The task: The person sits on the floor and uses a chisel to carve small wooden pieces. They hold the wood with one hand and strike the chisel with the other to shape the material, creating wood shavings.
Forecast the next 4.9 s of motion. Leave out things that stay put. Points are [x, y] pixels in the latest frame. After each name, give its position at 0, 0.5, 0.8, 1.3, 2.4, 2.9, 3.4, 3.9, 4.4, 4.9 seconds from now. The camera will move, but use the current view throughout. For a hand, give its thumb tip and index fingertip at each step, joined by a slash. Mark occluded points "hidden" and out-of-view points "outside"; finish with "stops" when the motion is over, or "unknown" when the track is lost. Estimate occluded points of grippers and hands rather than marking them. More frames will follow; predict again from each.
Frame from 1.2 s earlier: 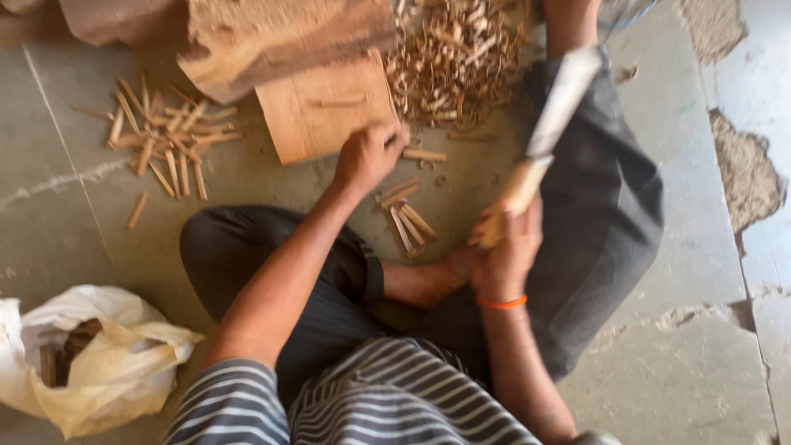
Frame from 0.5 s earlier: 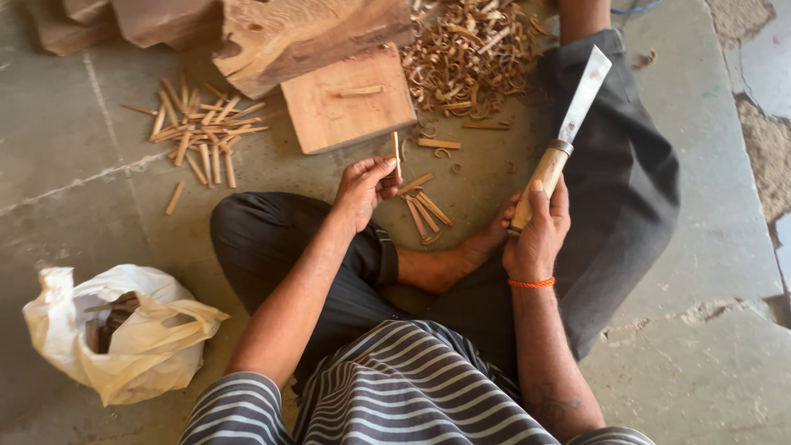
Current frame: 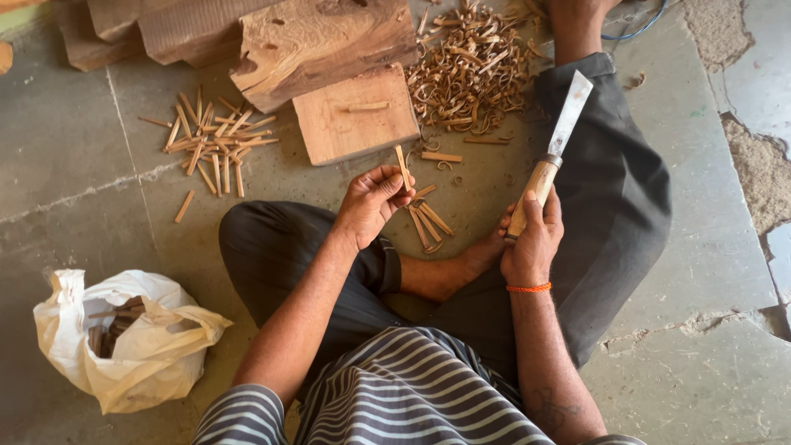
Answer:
wooden-handled chisel: [551, 158] [548, 158] [547, 155] [538, 154] [528, 162] [443, 159] [419, 148] [419, 151] [412, 153] [390, 138]
small pale wooden stick: [403, 168] [448, 123] [457, 84] [457, 84] hidden hidden hidden hidden hidden hidden
thin flat wooden stick: hidden hidden hidden hidden [387, 85] [369, 85] [379, 99] [368, 97] [377, 93] hidden
left hand: [398, 178]/[404, 177] [440, 137]/[441, 132] [436, 106]/[438, 94] [399, 171]/[397, 169] [374, 82]/[367, 62] [377, 115]/[367, 110] [379, 115]/[371, 109] [383, 118]/[368, 111] [385, 116]/[374, 104] [380, 116]/[378, 101]
right hand: [531, 193]/[539, 176] [528, 195]/[538, 175] [526, 195]/[535, 176] [520, 190]/[529, 172] [509, 198]/[526, 179] [446, 201]/[461, 174] [417, 184]/[433, 160] [422, 190]/[436, 164] [416, 191]/[430, 167] [393, 174]/[409, 151]

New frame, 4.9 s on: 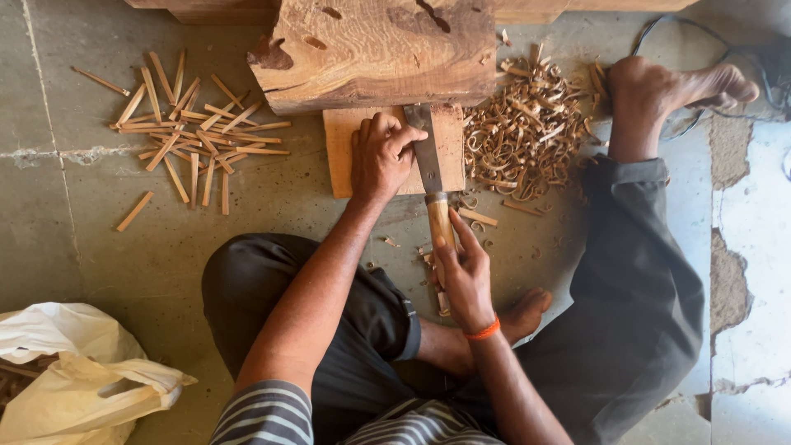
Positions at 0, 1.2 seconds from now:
wooden-handled chisel: [435, 197] [443, 229]
left hand: [410, 151]/[418, 137] [353, 119]/[349, 109]
right hand: [437, 245]/[450, 214] [451, 271]/[450, 245]

